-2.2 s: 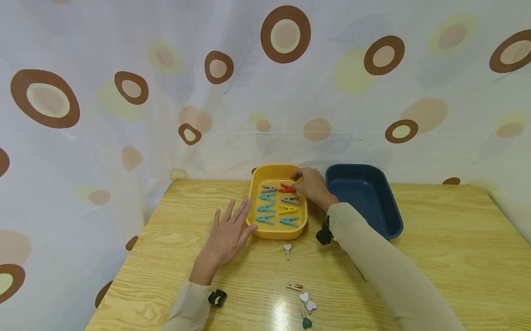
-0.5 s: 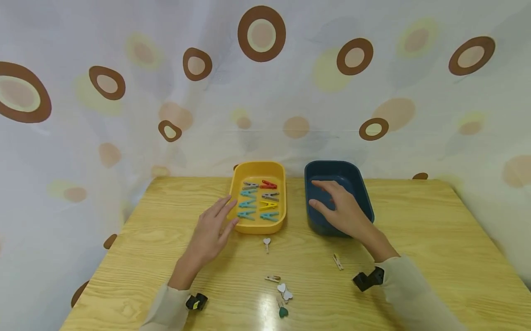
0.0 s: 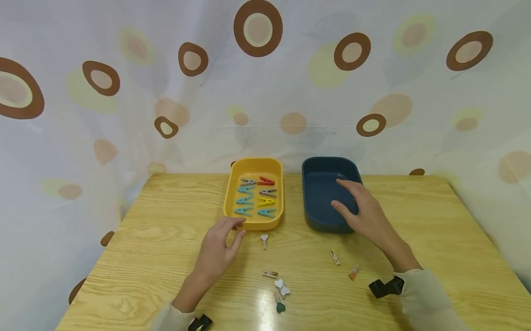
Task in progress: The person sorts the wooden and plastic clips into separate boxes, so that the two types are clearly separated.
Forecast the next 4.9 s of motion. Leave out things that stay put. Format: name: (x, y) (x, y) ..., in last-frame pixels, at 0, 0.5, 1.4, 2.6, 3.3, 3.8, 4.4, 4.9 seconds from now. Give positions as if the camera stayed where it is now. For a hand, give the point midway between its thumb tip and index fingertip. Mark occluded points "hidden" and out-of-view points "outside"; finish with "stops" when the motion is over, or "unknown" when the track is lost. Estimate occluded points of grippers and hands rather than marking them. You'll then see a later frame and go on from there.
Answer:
wooden clip with white heart: (265, 240) (265, 240) (267, 243) (268, 245) (274, 244) (281, 239) (287, 229) (293, 224)
left hand: (252, 224) (262, 238) (274, 242) (272, 245) (278, 244) (285, 240) (289, 231) (294, 224)
right hand: (337, 191) (345, 196) (355, 204) (362, 209) stops

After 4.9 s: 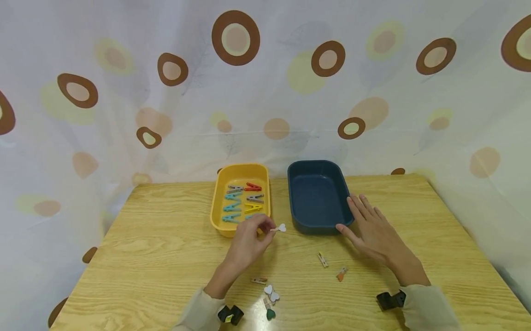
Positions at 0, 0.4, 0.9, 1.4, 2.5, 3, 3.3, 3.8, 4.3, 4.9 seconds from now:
wooden clip with white heart: (280, 228) (287, 224) (297, 221) (312, 208) (335, 203) (334, 208) (333, 214) stops
left hand: (281, 228) (288, 224) (298, 220) (313, 208) (334, 203) (333, 207) (332, 208) (336, 201) (326, 202) (306, 217)

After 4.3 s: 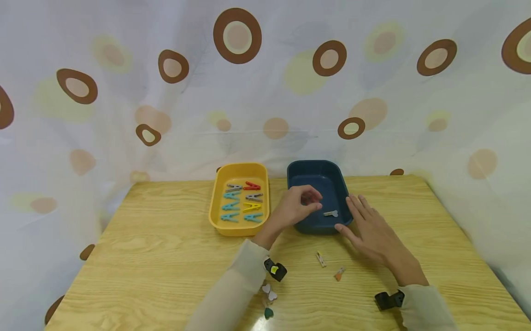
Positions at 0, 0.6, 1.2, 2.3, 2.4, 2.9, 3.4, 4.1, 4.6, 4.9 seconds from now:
wooden clip with orange heart: (258, 280) (258, 280) (258, 280) (258, 280) (258, 280) (259, 280) (261, 279) (266, 267) (285, 242) (298, 226)
left hand: (325, 202) (306, 216) (283, 230) (264, 265) (264, 267) (265, 271) (265, 274) (269, 264) (288, 240) (300, 226)

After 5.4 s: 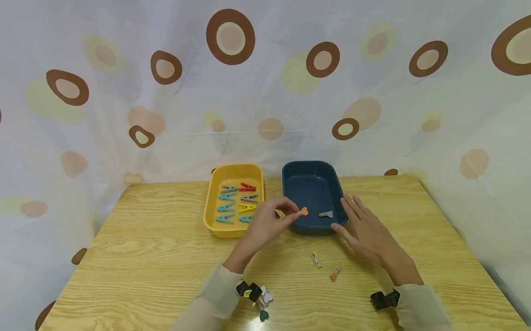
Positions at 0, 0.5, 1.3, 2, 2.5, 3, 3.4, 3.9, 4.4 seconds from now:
wooden clip with orange heart: (302, 211) (318, 199) (326, 194) (327, 201) stops
left hand: (305, 213) (320, 201) (328, 195) (327, 200) (327, 199) (327, 194) (320, 196) (307, 210) (287, 237)

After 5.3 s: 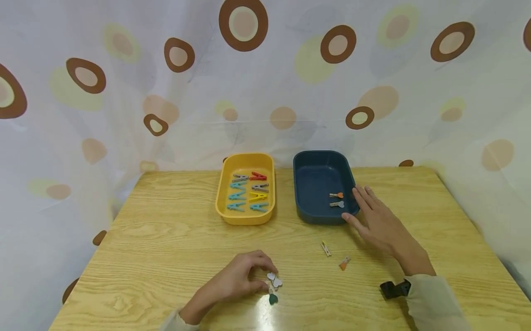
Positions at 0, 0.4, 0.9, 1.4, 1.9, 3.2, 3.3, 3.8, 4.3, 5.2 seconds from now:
wooden clip with white heart: (272, 278) (272, 278) (274, 276) (275, 273) (273, 262) (311, 209) (314, 205) (328, 190) (333, 180) (335, 185)
wooden clip with white heart: (277, 283) (277, 283) (280, 281) (284, 275) stops
left hand: (279, 276) (281, 277) (281, 271) (279, 268) (277, 257) (312, 208) (315, 204) (329, 190) (335, 180) (336, 184)

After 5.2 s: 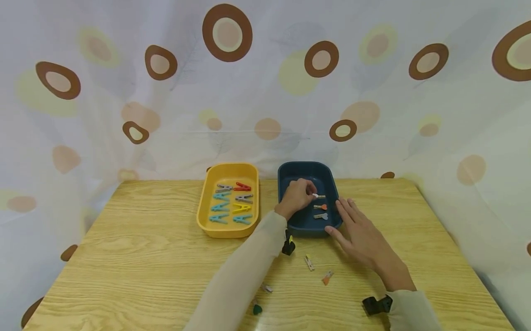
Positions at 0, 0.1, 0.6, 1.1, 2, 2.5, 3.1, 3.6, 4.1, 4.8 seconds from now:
left hand: (320, 195) (320, 195) (320, 194) (320, 192) (302, 206) (285, 226) (273, 252) (271, 267) (270, 276) (271, 278)

